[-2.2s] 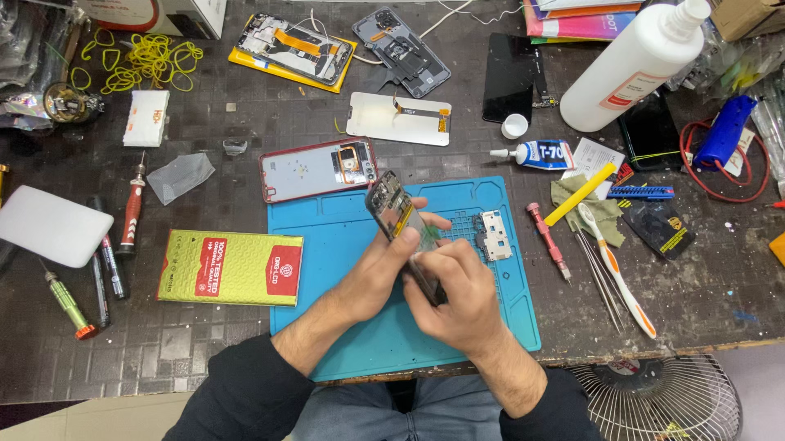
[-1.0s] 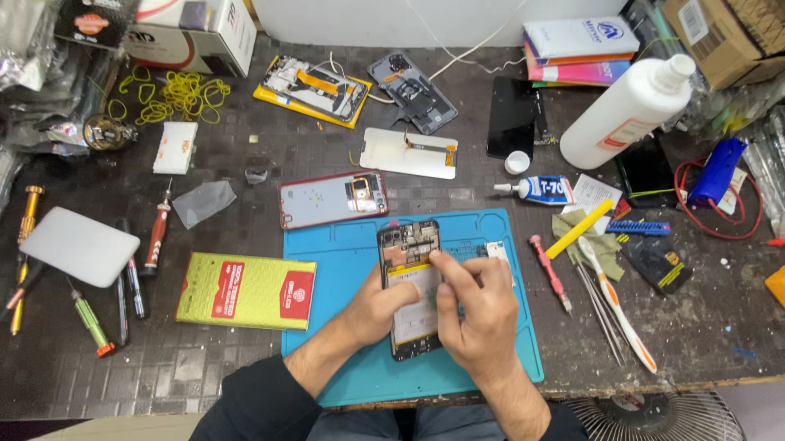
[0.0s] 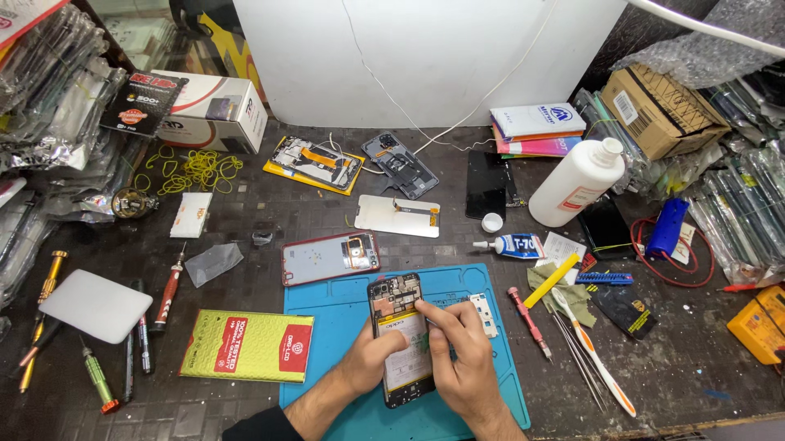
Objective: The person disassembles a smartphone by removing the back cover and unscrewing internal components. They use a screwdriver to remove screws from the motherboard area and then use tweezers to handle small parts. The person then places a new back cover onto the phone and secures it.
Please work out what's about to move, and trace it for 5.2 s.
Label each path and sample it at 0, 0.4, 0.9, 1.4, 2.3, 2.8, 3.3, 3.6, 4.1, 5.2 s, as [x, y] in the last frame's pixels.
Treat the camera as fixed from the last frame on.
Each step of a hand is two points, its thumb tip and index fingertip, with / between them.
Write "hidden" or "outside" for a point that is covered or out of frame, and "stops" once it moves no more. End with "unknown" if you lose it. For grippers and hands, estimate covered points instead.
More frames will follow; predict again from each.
opened smartphone with exposed battery: [404, 339] [402, 338] [404, 337] [398, 337] [396, 337] [399, 335] [400, 329] [403, 324] [403, 332] [418, 350]
black and silver motherboard cover plate: [482, 315] [482, 315] [482, 315] [480, 315] [483, 308] [480, 306] [473, 302] [477, 297] [477, 298] [428, 307]
left hand: [400, 342]/[419, 319] [399, 340]/[417, 312] [404, 339]/[424, 318] [397, 340]/[434, 311] [398, 337]/[433, 308] [409, 324]/[433, 308] [410, 317]/[430, 303] [420, 321]/[434, 300] [425, 339]/[435, 308] [394, 291]/[454, 324]
right hand: [434, 328]/[422, 303] [432, 327]/[421, 301] [434, 326]/[423, 300] [470, 315]/[491, 301] [487, 310]/[487, 301] [492, 309]/[491, 276] [483, 308]/[481, 268] [487, 299]/[491, 279] [476, 305]/[495, 285] [454, 314]/[450, 299]

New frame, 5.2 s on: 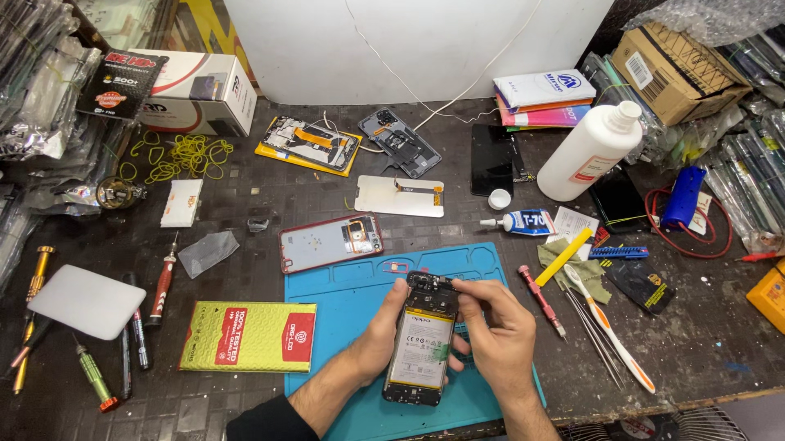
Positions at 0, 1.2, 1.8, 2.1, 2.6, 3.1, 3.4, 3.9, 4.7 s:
opened smartphone with exposed battery: [423, 338] [423, 343] [425, 346] [424, 349] stops
black and silver motherboard cover plate: [432, 293] [433, 300] [436, 303] [436, 307] [436, 315] stops
left hand: [396, 278]/[460, 309] [396, 284]/[457, 310] [422, 297]/[460, 326] [422, 303]/[458, 330] [410, 304]/[460, 333] [415, 309]/[458, 330] [418, 310]/[458, 336] [416, 314]/[456, 340] [405, 312]/[447, 336]
right hand: [460, 299]/[455, 284] [459, 302]/[466, 290] [464, 305]/[466, 286] [464, 308]/[459, 293] [467, 317]/[464, 299] [455, 321]/[461, 302] [455, 322]/[460, 301] [454, 330]/[462, 310] [437, 336]/[452, 301]

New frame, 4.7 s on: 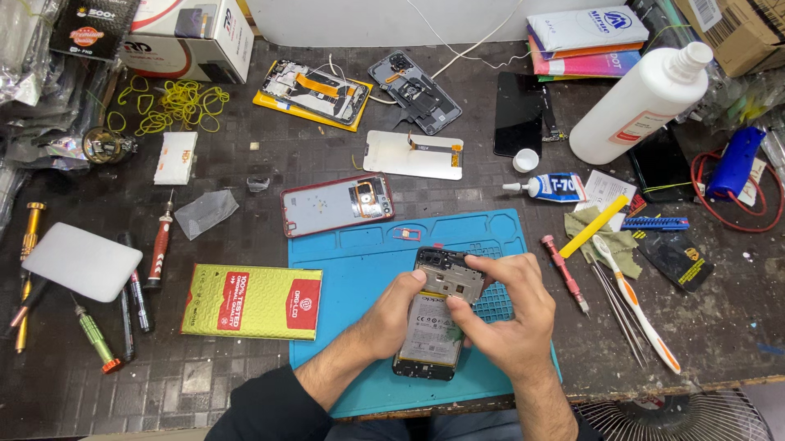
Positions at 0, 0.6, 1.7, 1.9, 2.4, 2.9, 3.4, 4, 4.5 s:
opened smartphone with exposed battery: [434, 315] [434, 316] [443, 319] [444, 320] [442, 323] [443, 330] [443, 325] [442, 321] [444, 329]
black and silver motherboard cover plate: [449, 274] [449, 275] [456, 280] [458, 285] [456, 290] [456, 297] [454, 290] [450, 284] [451, 301]
left hand: [419, 273]/[462, 297] [422, 272]/[466, 295] [430, 279]/[463, 288] [435, 282]/[464, 293] [434, 279]/[466, 293] [439, 288]/[459, 309] [444, 294]/[462, 302] [437, 288]/[461, 292] [442, 306]/[460, 303]
right hand: [453, 299]/[472, 263] [453, 298]/[469, 260] [468, 288]/[489, 255] [472, 289]/[479, 269] [465, 294]/[474, 274] [477, 295]/[479, 289] [475, 286]/[470, 273] [476, 295]/[464, 264] [482, 311]/[466, 281]

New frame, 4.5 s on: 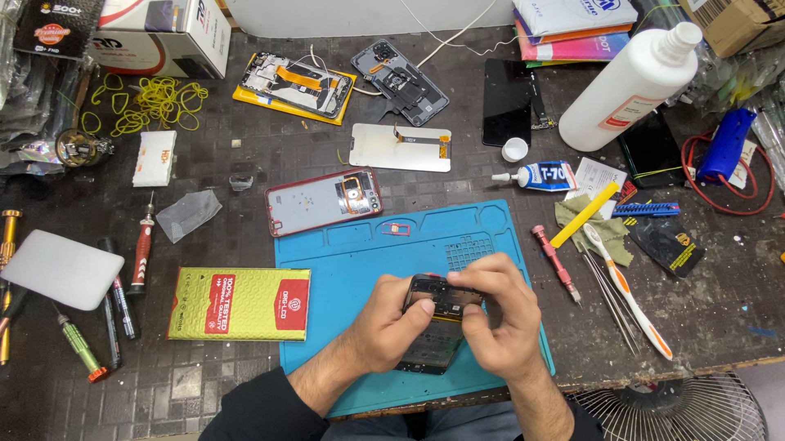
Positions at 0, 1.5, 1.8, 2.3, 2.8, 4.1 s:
opened smartphone with exposed battery: [435, 326] [425, 313] [429, 315] [445, 313] [434, 323] [422, 333]
black and silver motherboard cover plate: [442, 298] [429, 273] [430, 280] [439, 284] [414, 293] [381, 324]
left hand: [433, 303]/[451, 299] [415, 277]/[436, 281] [417, 287]/[439, 287] [443, 303]/[442, 261] [439, 303]/[436, 287] [376, 311]/[371, 301]
right hand: [474, 306]/[457, 276] [462, 286]/[460, 258] [459, 294]/[463, 279] [468, 296]/[469, 280] [449, 315]/[454, 294] [414, 313]/[402, 287]

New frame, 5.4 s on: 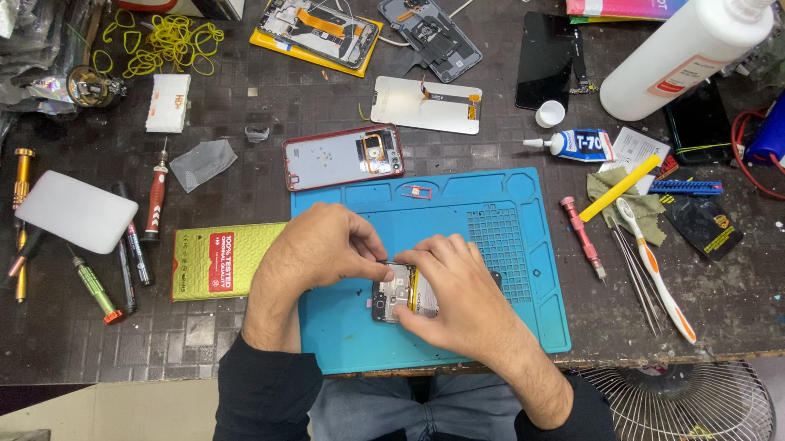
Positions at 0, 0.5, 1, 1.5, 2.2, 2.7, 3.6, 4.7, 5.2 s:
pink precision screwdriver: [583, 238] [583, 238] [583, 238] [581, 219] [460, 102] [356, 106] [462, 164] [457, 258] [450, 271]
right hand: [400, 311]/[401, 259] [401, 314]/[399, 262] [400, 317]/[396, 260] [588, 224]/[604, 213] [456, 108]/[462, 96] [358, 110]/[364, 102] [447, 173]/[480, 133] [440, 273]/[464, 238] [424, 291]/[462, 232]

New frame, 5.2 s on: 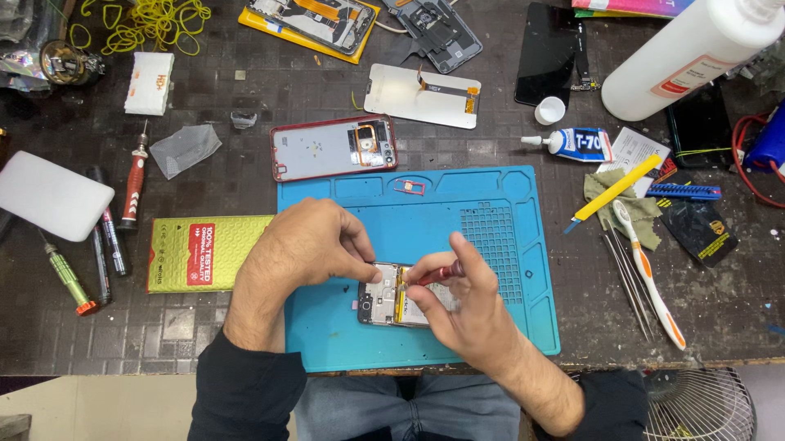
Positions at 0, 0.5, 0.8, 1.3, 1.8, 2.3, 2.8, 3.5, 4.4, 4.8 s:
opened smartphone with exposed battery: [417, 298] [419, 297] [414, 298] [372, 311] [386, 309] [387, 308] [387, 310] [384, 309] [419, 302] [418, 299]
black and silver motherboard cover plate: [377, 295] [377, 296] [375, 299] [366, 309] [374, 306] stops
pink precision screwdriver: [437, 274] [408, 276] hidden hidden hidden hidden hidden hidden [363, 104] [330, 114]
left hand: [370, 283]/[361, 261] [370, 281]/[361, 259] [365, 278]/[359, 258] [354, 273]/[357, 251] [362, 287]/[355, 267] stops
right hand: [409, 294]/[450, 236] [394, 293]/[413, 245] [392, 298]/[379, 256] [368, 310]/[360, 266] [396, 295]/[409, 272] [389, 296]/[411, 276] [386, 302]/[411, 277] [398, 309]/[408, 288] [366, 96]/[374, 89] [334, 107]/[347, 101]

